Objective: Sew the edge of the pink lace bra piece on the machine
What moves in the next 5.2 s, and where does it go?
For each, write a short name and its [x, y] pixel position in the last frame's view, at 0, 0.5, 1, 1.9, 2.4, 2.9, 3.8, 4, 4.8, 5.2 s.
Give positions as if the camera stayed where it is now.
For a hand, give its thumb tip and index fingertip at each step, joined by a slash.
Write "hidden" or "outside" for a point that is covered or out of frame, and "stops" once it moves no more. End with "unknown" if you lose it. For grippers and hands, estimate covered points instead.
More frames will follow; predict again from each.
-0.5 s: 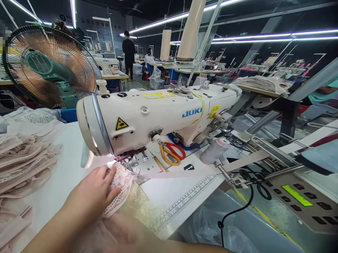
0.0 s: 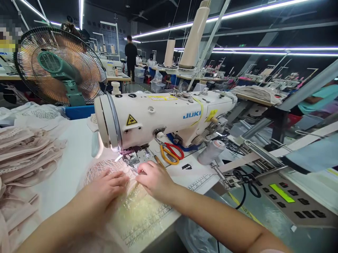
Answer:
pink lace bra piece: [106, 193] [104, 197] [102, 206] [95, 204] [105, 198] [114, 192] [114, 194] [115, 195] [114, 186] [112, 180]
left hand: [115, 196]/[128, 196] [113, 185]/[129, 186] [110, 180]/[126, 175] [105, 174]/[118, 174] unknown
right hand: [141, 180]/[139, 181] [138, 184]/[137, 186] [134, 185]/[130, 178] [135, 186]/[131, 182] [128, 207]/[126, 180] [135, 194]/[134, 194] [135, 187]/[131, 180] [134, 184]/[130, 178] [138, 182]/[137, 182] [141, 184]/[133, 176]

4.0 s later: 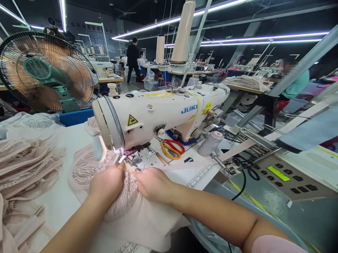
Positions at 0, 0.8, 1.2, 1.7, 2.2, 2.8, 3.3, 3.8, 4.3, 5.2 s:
pink lace bra piece: [121, 197] [120, 188] [117, 183] [116, 182] [117, 183] [115, 180] [116, 176] [112, 169] [104, 162] [91, 146]
left hand: [118, 172]/[123, 166] [117, 197]/[114, 167] [110, 178]/[102, 158] [102, 173]/[103, 154] [112, 187]/[112, 172] [110, 174]/[110, 161] [106, 166]/[105, 156] [132, 213]/[142, 195] [132, 201]/[134, 198] [118, 184]/[129, 180]
right hand: [139, 183]/[135, 178] [143, 181]/[142, 181] [146, 183]/[138, 176] [148, 186]/[135, 173] [147, 188]/[132, 168] [148, 190]/[136, 179] [154, 195]/[143, 188] [166, 202]/[159, 201] [155, 196]/[144, 192] [148, 185]/[134, 175]

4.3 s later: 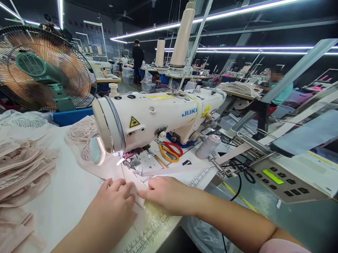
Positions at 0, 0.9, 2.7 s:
pink lace bra piece: [100, 165] [87, 147] [89, 129]
left hand: [130, 206]/[132, 203] [115, 188]/[126, 184] [89, 145]/[88, 138]
right hand: [154, 200]/[142, 197] [147, 189]/[132, 179] [148, 192]/[139, 190]

